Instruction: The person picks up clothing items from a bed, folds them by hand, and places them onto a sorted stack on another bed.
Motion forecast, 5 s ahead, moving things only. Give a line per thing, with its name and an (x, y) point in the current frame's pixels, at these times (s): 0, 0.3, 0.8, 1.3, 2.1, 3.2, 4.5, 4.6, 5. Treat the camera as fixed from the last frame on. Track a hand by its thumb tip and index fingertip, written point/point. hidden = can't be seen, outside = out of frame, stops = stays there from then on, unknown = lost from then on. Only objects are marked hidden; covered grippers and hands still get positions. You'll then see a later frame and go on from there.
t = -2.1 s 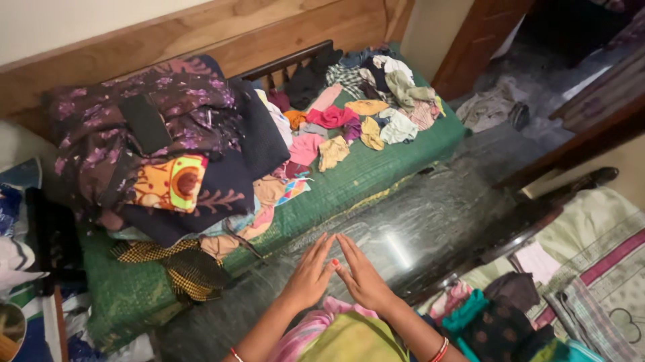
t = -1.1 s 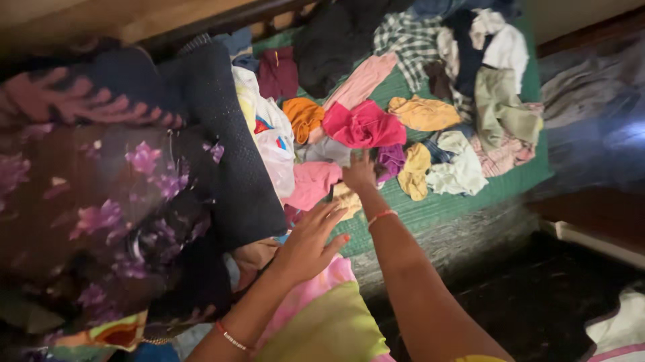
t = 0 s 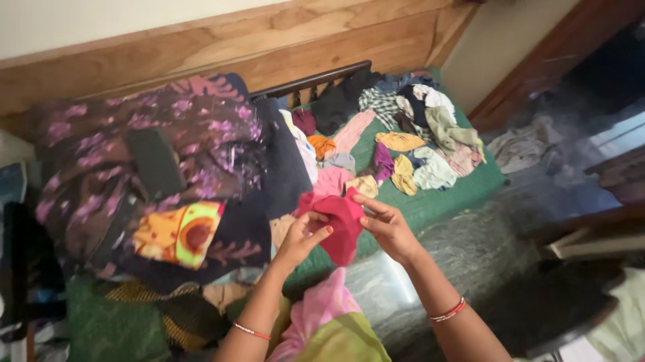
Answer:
bright pink garment: (336, 221) (341, 288) (357, 354) outside outside outside outside outside outside
left hand: (332, 232)/(324, 217) (340, 322)/(338, 290) outside outside outside outside outside outside outside
right hand: (360, 220)/(353, 199) (344, 331)/(325, 281) outside outside outside outside outside outside outside

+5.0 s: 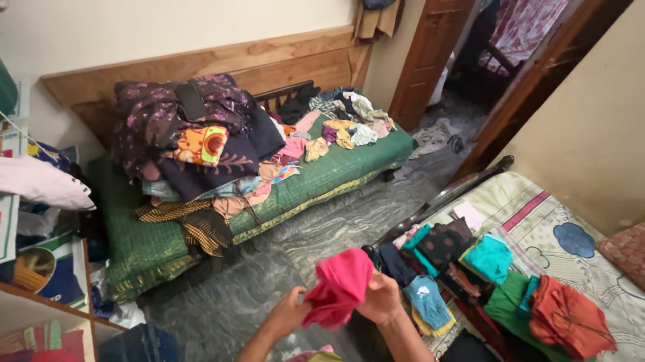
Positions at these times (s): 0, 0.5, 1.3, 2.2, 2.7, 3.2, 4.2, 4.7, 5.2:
bright pink garment: (340, 287) (306, 300) (315, 311) (336, 301) (305, 251) (290, 236) (323, 248) (294, 264) (290, 273)
left hand: (310, 301)/(310, 289) (305, 286)/(298, 267) (296, 296)/(309, 292) (310, 289)/(321, 283) (307, 272)/(302, 262) (287, 276)/(284, 268) (296, 258)/(305, 251) (281, 251)/(296, 235) (277, 273)/(287, 246)
right hand: (374, 280)/(349, 262) (334, 302)/(332, 276) (331, 301)/(335, 296) (354, 268)/(336, 272) (342, 305)/(341, 294) (324, 281)/(323, 274) (349, 228)/(348, 223) (353, 221)/(349, 219) (322, 262)/(315, 246)

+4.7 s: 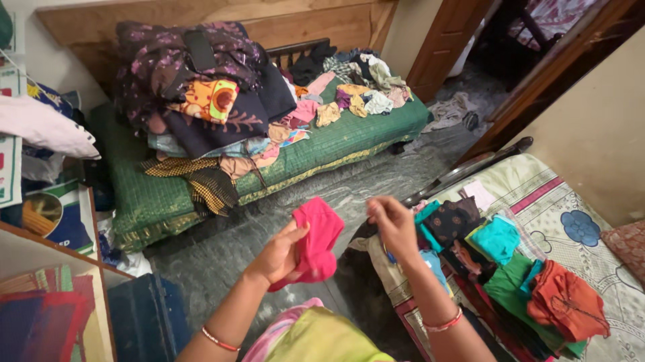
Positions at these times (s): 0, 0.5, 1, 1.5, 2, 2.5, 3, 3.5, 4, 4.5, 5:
bright pink garment: (315, 239) (309, 247) (305, 251) (319, 252) (327, 248) (363, 254) (350, 247) (338, 270) (329, 289) (341, 254) (349, 258)
left hand: (304, 225)/(318, 210) (298, 246)/(306, 220) (291, 240)/(298, 238) (304, 237)/(310, 230) (303, 251)/(293, 224) (321, 246)/(320, 230) (332, 250)/(343, 222) (331, 260)/(335, 248) (329, 271)/(339, 245) (285, 240)/(287, 233) (306, 255)/(299, 241)
right hand: (375, 201)/(371, 198) (343, 239)/(336, 223) (359, 238)/(359, 226) (344, 216)/(341, 213) (341, 228)/(337, 220) (394, 228)/(387, 218) (379, 242)/(369, 240) (359, 252)/(363, 259) (334, 271)/(333, 281) (363, 240)/(355, 243) (372, 243)/(366, 237)

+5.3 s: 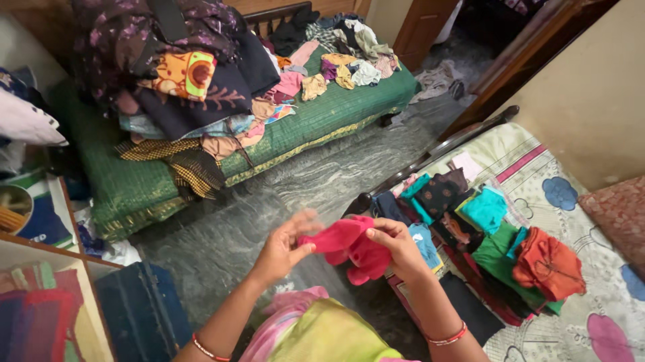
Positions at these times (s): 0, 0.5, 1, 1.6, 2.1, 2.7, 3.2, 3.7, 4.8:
bright pink garment: (353, 244) (330, 240) (331, 229) (315, 234) (320, 240) (319, 239) (316, 246) (296, 228) (290, 206)
left hand: (312, 241)/(313, 214) (291, 220)/(285, 206) (275, 221)/(270, 217) (274, 255)/(313, 211) (322, 244)/(321, 188) (313, 221)/(319, 206) (317, 220)/(318, 204) (309, 210)/(305, 196) (267, 209)/(266, 192)
right hand: (372, 230)/(364, 228) (370, 231)/(364, 225) (381, 217)/(379, 209) (366, 205)/(370, 201) (323, 223)/(326, 220) (333, 216)/(329, 217) (333, 209)/(329, 210) (344, 223)/(333, 218) (336, 201)/(344, 196)

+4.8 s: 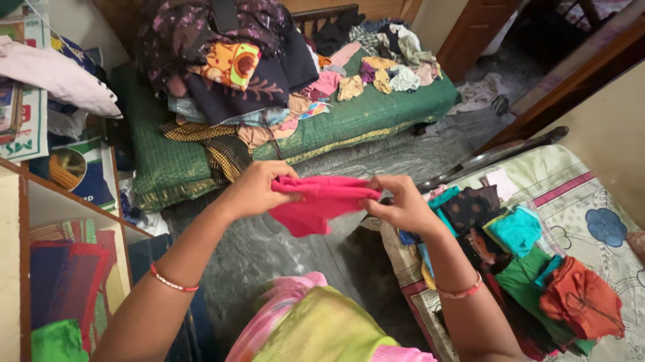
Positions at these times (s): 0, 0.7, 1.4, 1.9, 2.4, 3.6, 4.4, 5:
bright pink garment: (319, 201) (296, 245) (323, 202) (357, 272) (449, 261) (497, 235) (514, 235) (511, 242)
left hand: (297, 201)/(297, 184) (299, 238)/(314, 226) (276, 220)/(310, 242) (339, 261)/(360, 251) (435, 256)/(454, 256) (488, 234)/(488, 211) (513, 242)/(506, 222) (468, 228)/(467, 213)
right hand: (365, 201)/(373, 198) (304, 245)/(304, 225) (334, 212)/(322, 217) (375, 293)/(362, 285) (486, 261)/(473, 248) (514, 244)/(526, 234) (519, 252)/(527, 243) (463, 232)/(460, 222)

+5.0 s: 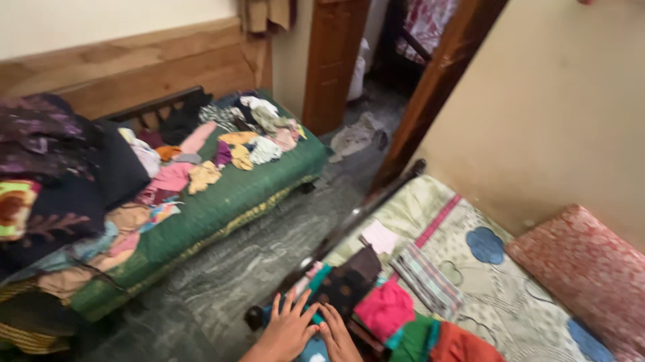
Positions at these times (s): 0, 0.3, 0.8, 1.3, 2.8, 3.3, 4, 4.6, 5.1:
black garment: (185, 118) (185, 118) (185, 118) (185, 118) (176, 106) (133, 106) (123, 164) (116, 297) outside
left hand: (315, 327)/(315, 304) (234, 304)/(236, 278) (188, 239)/(191, 221) (172, 171)/(169, 156) (185, 174)/(182, 170) (150, 143)/(129, 126) (112, 176)/(117, 163) outside outside
right hand: (324, 323)/(323, 306) (241, 304)/(243, 281) (190, 236)/(196, 219) (172, 165)/(176, 155) (175, 133)/(175, 132) (138, 104)/(134, 103) (147, 171)/(135, 145) (200, 244)/(176, 241) outside

